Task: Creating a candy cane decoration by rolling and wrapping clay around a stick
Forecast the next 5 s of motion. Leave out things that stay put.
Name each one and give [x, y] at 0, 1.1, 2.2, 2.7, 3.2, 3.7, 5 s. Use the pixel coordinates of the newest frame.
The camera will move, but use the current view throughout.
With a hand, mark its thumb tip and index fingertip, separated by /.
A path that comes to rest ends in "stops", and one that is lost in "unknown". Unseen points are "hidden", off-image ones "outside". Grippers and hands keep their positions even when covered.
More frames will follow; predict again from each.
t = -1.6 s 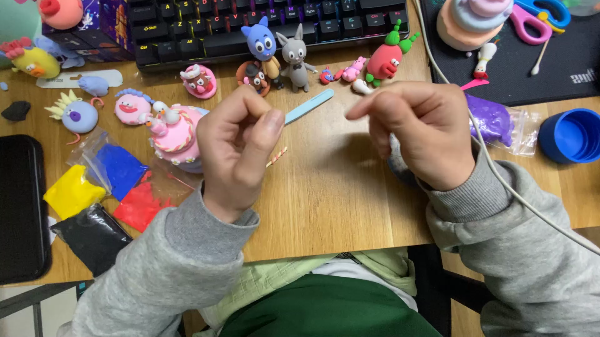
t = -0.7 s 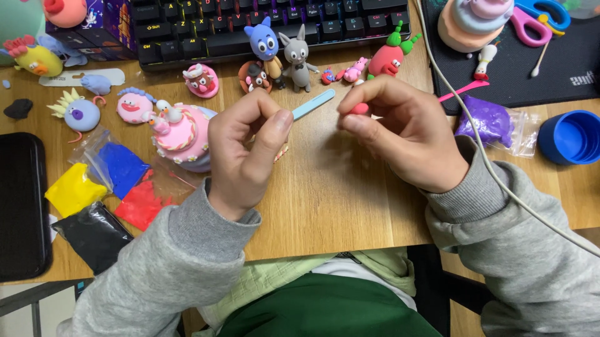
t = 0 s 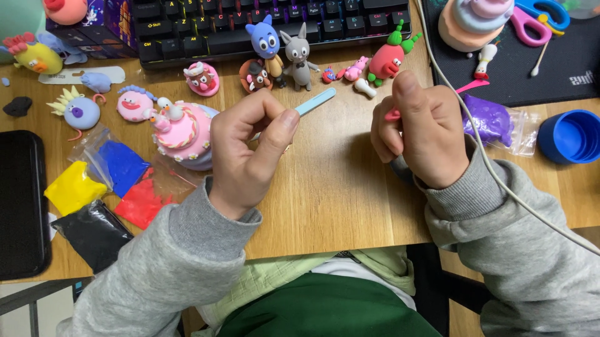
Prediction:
small piece of red clay: [393, 115] [348, 116] [332, 127] [338, 131] [332, 124] [355, 101] [342, 190]
left hand: [292, 112]/[279, 141] [306, 119]/[295, 136] [328, 130]/[331, 132] [342, 145]/[333, 138] [329, 128]/[312, 126] [324, 132]/[305, 117] [316, 134]/[308, 133]
right hand: [403, 71]/[401, 155] [342, 126]/[340, 123] [333, 141]/[331, 114] [348, 121]/[343, 125] [348, 124]/[324, 118] [356, 106]/[363, 101] [347, 187]/[340, 175]

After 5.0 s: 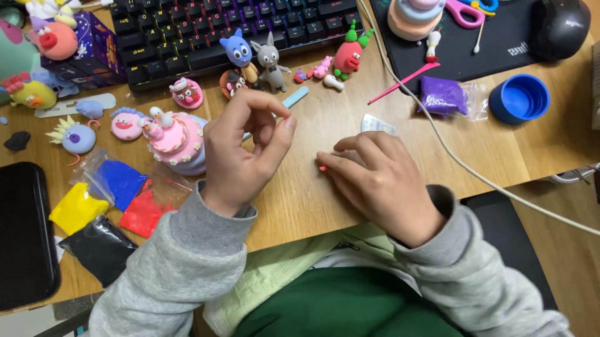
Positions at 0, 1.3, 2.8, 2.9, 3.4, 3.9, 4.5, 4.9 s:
small piece of red clay: [323, 168] [344, 164] [331, 165] [331, 166] [335, 164] [329, 166] [329, 165] [326, 170]
clear plastic protractor: [378, 126] [392, 166] [385, 190] [378, 174] [340, 165] [331, 159] [335, 163] [330, 172]
left hand: [290, 117]/[283, 116] [335, 175]/[329, 169] [332, 185]/[341, 172] [322, 192]/[341, 173] [302, 190]/[300, 171] [294, 195]/[290, 163] [295, 194]/[294, 164] [297, 194]/[297, 166]
right hand: [328, 165]/[319, 155] [396, 194]/[392, 165] [404, 197]/[390, 185] [399, 184]/[384, 173] [340, 191]/[332, 163] [325, 188]/[314, 139] [332, 185]/[316, 143] [329, 190]/[312, 153]

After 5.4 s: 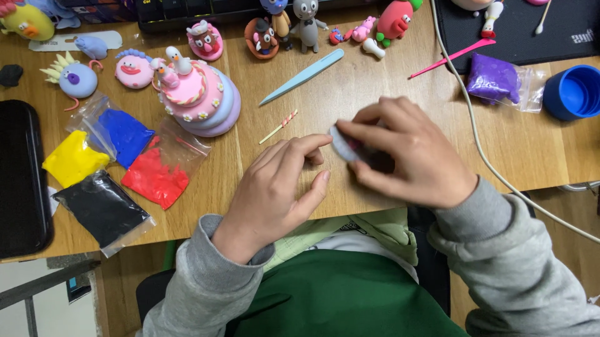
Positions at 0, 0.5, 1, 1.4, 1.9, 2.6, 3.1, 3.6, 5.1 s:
small piece of red clay: [354, 144] [350, 142] [351, 155] [358, 152] [367, 149] [375, 144] [376, 156] hidden [364, 143]
clear plastic protractor: [350, 145] [348, 139] [348, 160] [350, 165] [387, 152] [367, 142] [379, 163] [363, 157] [358, 143]
left hand: [323, 174]/[328, 139] [323, 171]/[328, 141] [317, 172]/[320, 139] [312, 166]/[312, 135] [313, 166]/[317, 143] [314, 169]/[321, 148] [321, 168]/[326, 150] [321, 168]/[329, 150] [323, 169]/[333, 152]
right hand: [353, 165]/[337, 122] [353, 155]/[337, 116] [354, 177]/[336, 139] [353, 183]/[334, 145] [383, 168]/[374, 127] [365, 159]/[350, 122] [378, 177]/[368, 141] [364, 179]/[352, 134] [354, 159]/[345, 121]

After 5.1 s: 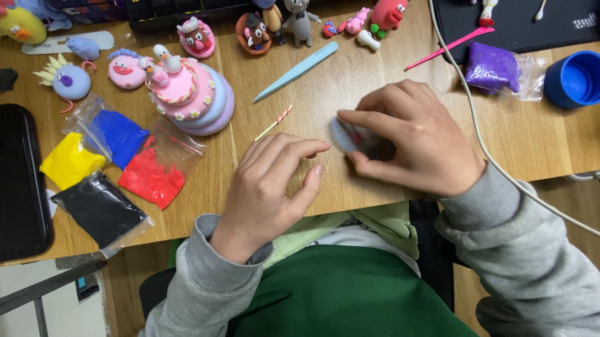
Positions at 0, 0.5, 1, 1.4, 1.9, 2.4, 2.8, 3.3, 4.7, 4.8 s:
clear plastic protractor: [352, 137] [353, 151] [343, 142] [344, 161] [339, 157] [336, 155] [337, 162] [353, 126] [342, 131] [343, 130]
left hand: [317, 164]/[326, 146] [318, 165]/[325, 148] [317, 164]/[326, 147] [317, 163]/[324, 144] [315, 165]/[322, 144] [313, 166]/[319, 144] [312, 165]/[316, 144] [310, 164]/[315, 145] [265, 169]/[253, 158] [265, 169]/[256, 159]
right hand: [350, 153]/[339, 115] [355, 169]/[344, 129] [342, 160]/[331, 122] [343, 175]/[334, 137] [337, 167]/[327, 130] [334, 167]/[322, 127] [335, 177]/[324, 137] [349, 142]/[344, 105] [338, 147]/[331, 111] [338, 151]/[332, 112]

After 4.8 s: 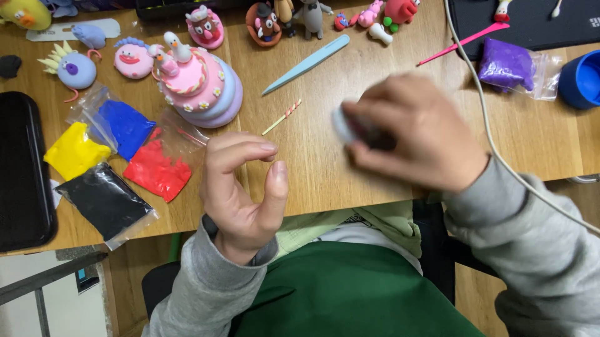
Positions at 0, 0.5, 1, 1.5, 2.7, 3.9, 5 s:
small piece of red clay: hidden [359, 121] hidden hidden hidden [334, 123] hidden
clear plastic protractor: [352, 125] [358, 114] [341, 137] [339, 139] [346, 132] [338, 142] [342, 121]
right hand: [347, 146]/[342, 107] [351, 132]/[348, 94] [335, 156]/[329, 115] [334, 159]/[328, 119] [343, 146]/[338, 117] [336, 161]/[341, 138] [340, 141]/[336, 114]

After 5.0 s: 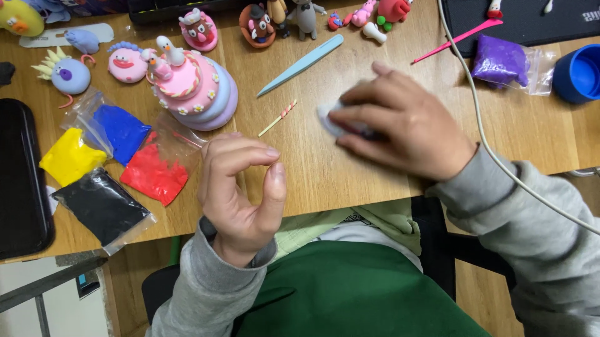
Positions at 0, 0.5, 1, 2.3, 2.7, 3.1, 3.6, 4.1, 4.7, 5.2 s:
small piece of red clay: hidden hidden hidden [335, 136] [335, 136] [326, 132] [316, 127] [317, 126] [308, 138] hidden
clear plastic protractor: [338, 121] [331, 135] [329, 135] [369, 110] [343, 124] [332, 131] [331, 127] [331, 122] [324, 147] [325, 135]
right hand: [337, 141]/[332, 113] [335, 153]/[322, 125] [333, 156]/[321, 125] [361, 130]/[369, 86] [344, 145]/[339, 110] [331, 153]/[323, 123] [330, 144]/[326, 115] [330, 141]/[325, 113] [330, 167]/[311, 138] [328, 158]/[316, 130]

